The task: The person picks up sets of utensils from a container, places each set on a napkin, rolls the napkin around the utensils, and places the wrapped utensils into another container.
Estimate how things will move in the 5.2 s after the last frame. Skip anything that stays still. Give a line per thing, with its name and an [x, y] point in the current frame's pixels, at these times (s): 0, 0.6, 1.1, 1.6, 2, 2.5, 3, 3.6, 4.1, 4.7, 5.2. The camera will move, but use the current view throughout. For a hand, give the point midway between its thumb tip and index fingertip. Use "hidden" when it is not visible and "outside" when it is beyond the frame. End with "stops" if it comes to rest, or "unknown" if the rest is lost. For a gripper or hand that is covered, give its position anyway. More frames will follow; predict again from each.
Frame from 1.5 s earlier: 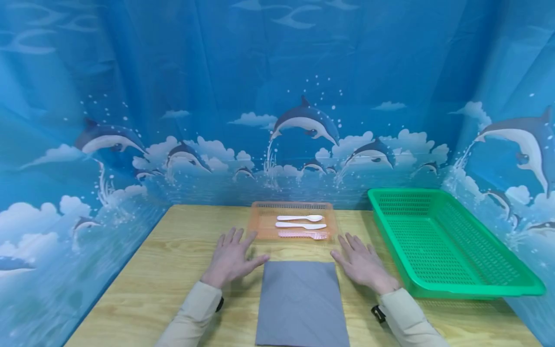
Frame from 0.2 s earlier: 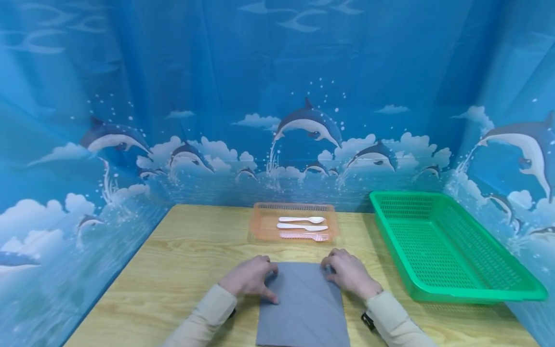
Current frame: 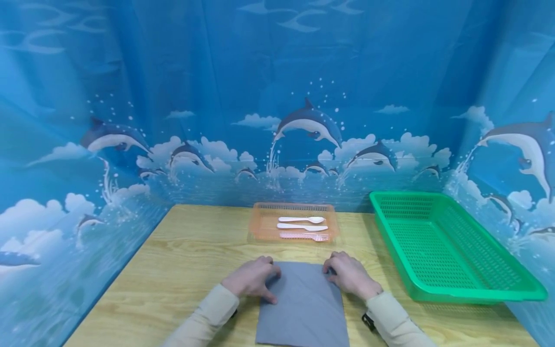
left hand: [278, 291] [276, 285] [279, 279] [282, 277] [288, 280] [290, 282] [290, 280] [284, 261] [273, 242] [264, 231] [265, 232]
right hand: [326, 278] [331, 280] [331, 286] [325, 287] [326, 289] [327, 288] [325, 285] [320, 275] [313, 253] [309, 233] [308, 235]

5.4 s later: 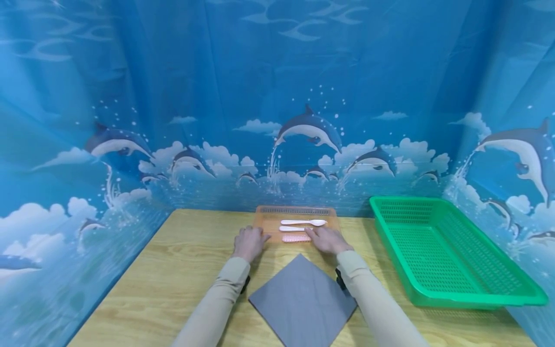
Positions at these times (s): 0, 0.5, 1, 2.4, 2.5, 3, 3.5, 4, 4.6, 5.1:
white plastic fork: [305, 239] [306, 240] [306, 239] [312, 236] [313, 241] [309, 261] [305, 267] [304, 273] stops
left hand: [266, 237] [266, 237] [266, 237] [266, 233] [266, 232] [267, 237] [281, 280] [281, 295] stops
right hand: [307, 235] [305, 232] [306, 232] [321, 219] [318, 223] [306, 242] [303, 249] [301, 255] stops

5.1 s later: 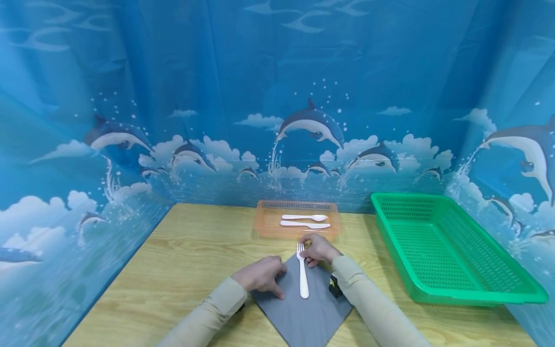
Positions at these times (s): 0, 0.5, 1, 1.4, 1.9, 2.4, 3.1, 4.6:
left hand: [282, 292] [282, 291] [282, 291] [284, 283] [282, 251] [271, 228] stops
right hand: [298, 251] [298, 252] [303, 247] [305, 242] [308, 222] [312, 226] [309, 224] [311, 232]

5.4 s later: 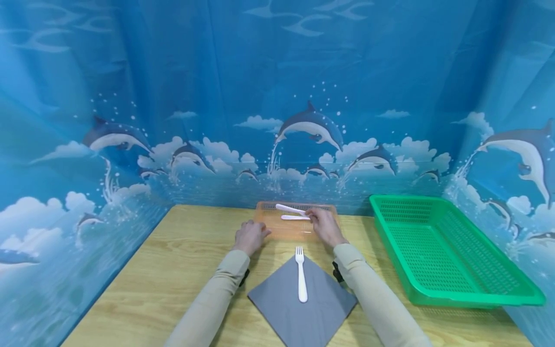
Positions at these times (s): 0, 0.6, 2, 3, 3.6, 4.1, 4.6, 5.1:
white plastic knife: [301, 212] [300, 209] [292, 255] [291, 271] stops
left hand: [268, 231] [267, 230] [271, 256] [273, 299] [273, 300] [273, 299] [274, 299] [282, 278]
right hand: [308, 215] [309, 210] [291, 229] [286, 246] [286, 254] [282, 264] [283, 260] [285, 238]

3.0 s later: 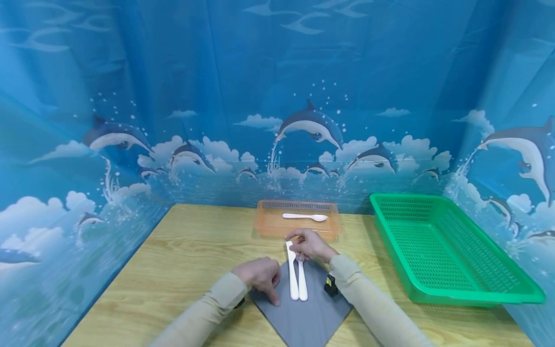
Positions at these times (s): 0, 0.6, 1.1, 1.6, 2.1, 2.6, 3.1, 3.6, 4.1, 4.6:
left hand: [273, 297] [273, 298] [273, 298] [274, 297] [282, 277] [275, 237] [269, 227] stops
right hand: [287, 245] [286, 252] [283, 263] [284, 259] [285, 236] [301, 220] [316, 222] [316, 222] [314, 218] [310, 221]

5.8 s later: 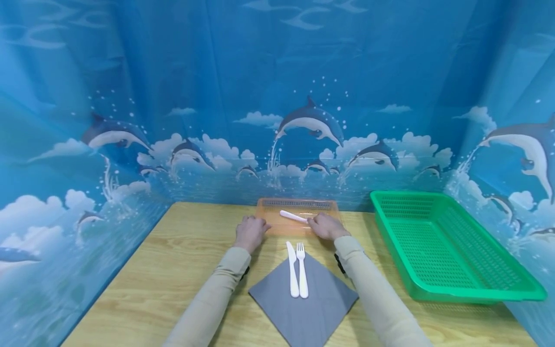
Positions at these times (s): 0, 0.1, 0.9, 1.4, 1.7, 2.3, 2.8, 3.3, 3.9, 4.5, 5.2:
white plastic spoon: [303, 220] [304, 219] [311, 215] [317, 242] [314, 261] [312, 267] stops
left hand: [268, 228] [267, 228] [267, 228] [267, 227] [267, 222] [276, 264] [279, 287] [279, 289] [280, 288] [279, 289] [279, 301]
right hand: [311, 227] [311, 225] [325, 200] [313, 220] [308, 238] [311, 245] [309, 248] [310, 250] [310, 249] [316, 255] [321, 285]

